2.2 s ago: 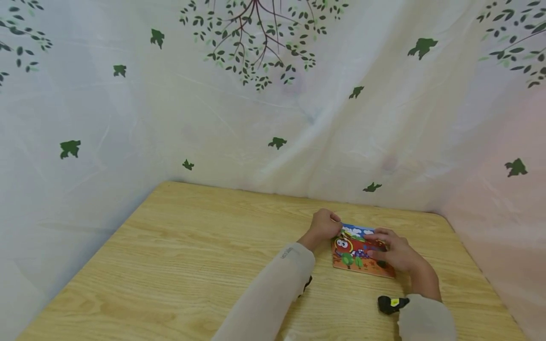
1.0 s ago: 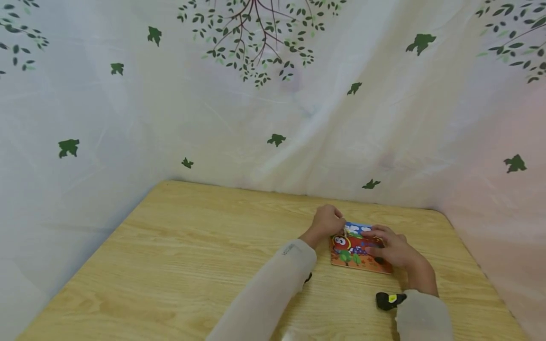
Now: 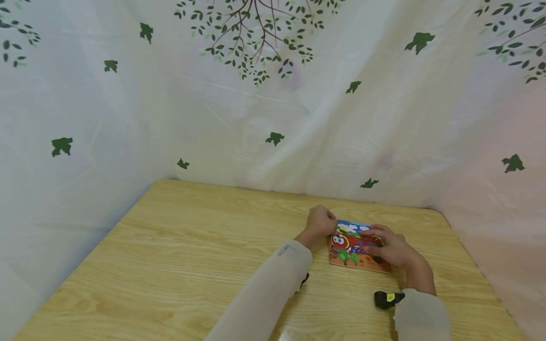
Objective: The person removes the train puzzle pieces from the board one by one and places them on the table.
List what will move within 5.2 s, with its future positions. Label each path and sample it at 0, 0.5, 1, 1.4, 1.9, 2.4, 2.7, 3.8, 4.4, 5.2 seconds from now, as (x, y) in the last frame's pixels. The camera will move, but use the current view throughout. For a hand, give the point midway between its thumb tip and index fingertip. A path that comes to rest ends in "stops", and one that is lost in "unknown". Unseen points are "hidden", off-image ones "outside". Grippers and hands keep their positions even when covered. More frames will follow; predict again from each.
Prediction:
corner puzzle piece with sky, cloud and red train roof: (341, 228) (341, 227) (343, 228) (342, 228) (343, 228) (343, 228) (343, 228) (333, 221) (307, 218) (259, 208)
left hand: (338, 225) (341, 226) (340, 225) (340, 224) (341, 227) (341, 227) (340, 226) (331, 221) (307, 216) (259, 206)
right hand: (363, 241) (362, 241) (362, 241) (362, 241) (361, 239) (350, 237) stops

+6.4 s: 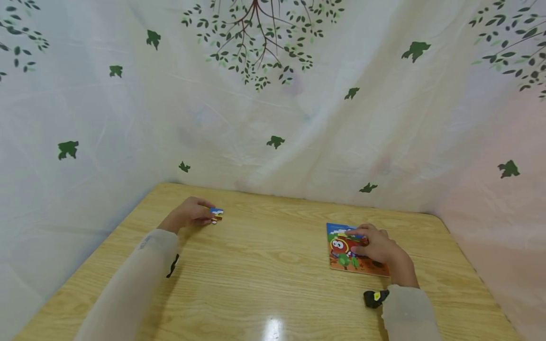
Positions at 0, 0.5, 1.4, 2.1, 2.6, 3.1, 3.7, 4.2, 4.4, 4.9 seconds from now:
left hand: (216, 212) (217, 215) (244, 205) (293, 214) (328, 225) (345, 235) stops
right hand: (349, 241) (350, 241) (361, 239) (372, 242) stops

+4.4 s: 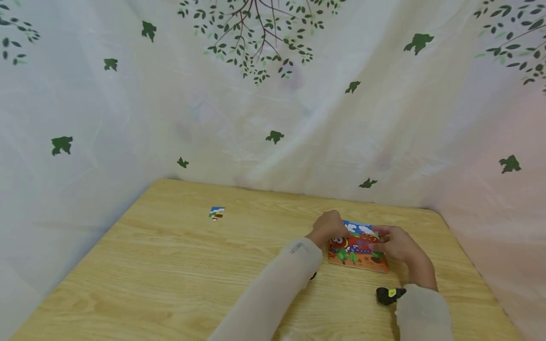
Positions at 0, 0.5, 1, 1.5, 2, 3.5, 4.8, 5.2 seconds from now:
edge puzzle piece with blue sky and white cloud: (353, 229) (354, 228) (354, 228) (355, 228) (353, 226) (313, 213) (268, 204) (259, 205)
left hand: (346, 235) (345, 234) (345, 231) (345, 227) (346, 222) (308, 209) (263, 200) (254, 202)

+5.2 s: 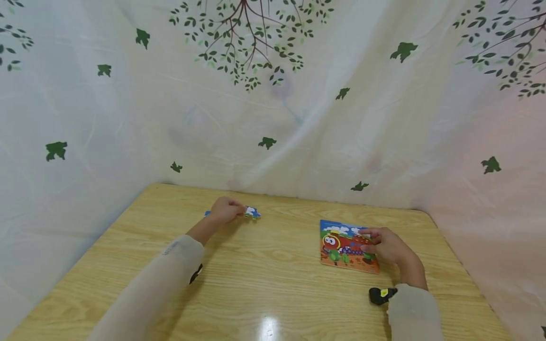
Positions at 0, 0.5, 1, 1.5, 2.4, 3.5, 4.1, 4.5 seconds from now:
left hand: (246, 210) (239, 215) (240, 217) (241, 216) (286, 216) (348, 235) (354, 236) (354, 235)

